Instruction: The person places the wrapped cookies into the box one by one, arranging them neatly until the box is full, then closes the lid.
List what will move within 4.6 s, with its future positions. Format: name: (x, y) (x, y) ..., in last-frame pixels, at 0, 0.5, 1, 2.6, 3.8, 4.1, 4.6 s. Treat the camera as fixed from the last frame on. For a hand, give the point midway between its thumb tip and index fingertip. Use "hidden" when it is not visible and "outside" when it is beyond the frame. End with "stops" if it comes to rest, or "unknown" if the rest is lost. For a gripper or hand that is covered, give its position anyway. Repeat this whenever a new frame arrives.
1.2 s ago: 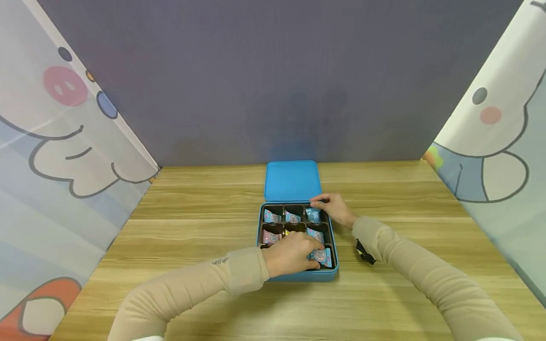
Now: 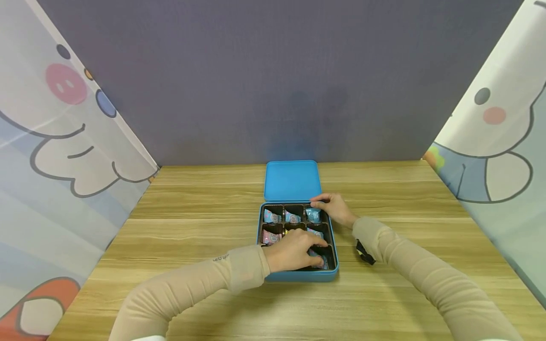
left hand: (328, 261) (313, 244) (289, 233) (254, 175) (263, 181) (263, 181) unknown
right hand: (310, 204) (311, 204) (310, 204) (335, 176) (319, 180) (320, 179) unknown

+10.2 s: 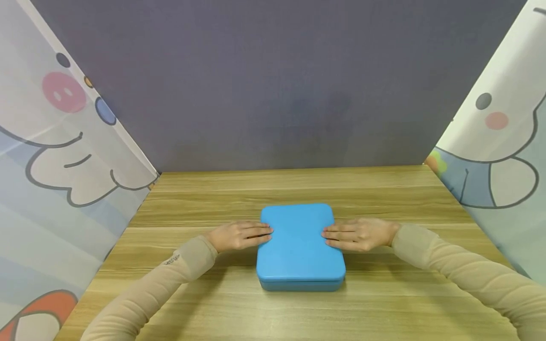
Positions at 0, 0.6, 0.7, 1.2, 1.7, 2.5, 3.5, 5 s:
left hand: (262, 241) (262, 242) (262, 242) (262, 237) (264, 210) (265, 213) (269, 210) (271, 209)
right hand: (335, 247) (335, 247) (335, 247) (335, 247) (333, 218) (330, 210) stops

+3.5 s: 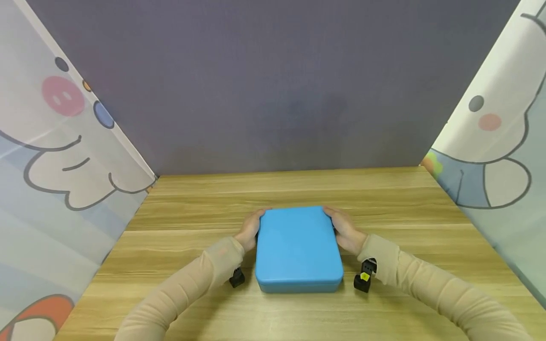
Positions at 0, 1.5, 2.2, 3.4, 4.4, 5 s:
blue square tin lid: (298, 243) (298, 244) (297, 244) (297, 245) (298, 246) (303, 230)
blue compartmented tin box: (299, 251) (299, 251) (299, 251) (299, 251) (299, 252) (304, 238)
left hand: (267, 212) (269, 211) (268, 212) (261, 250) (262, 252) (268, 237)
right hand: (326, 211) (324, 211) (324, 212) (329, 240) (335, 251) (338, 235)

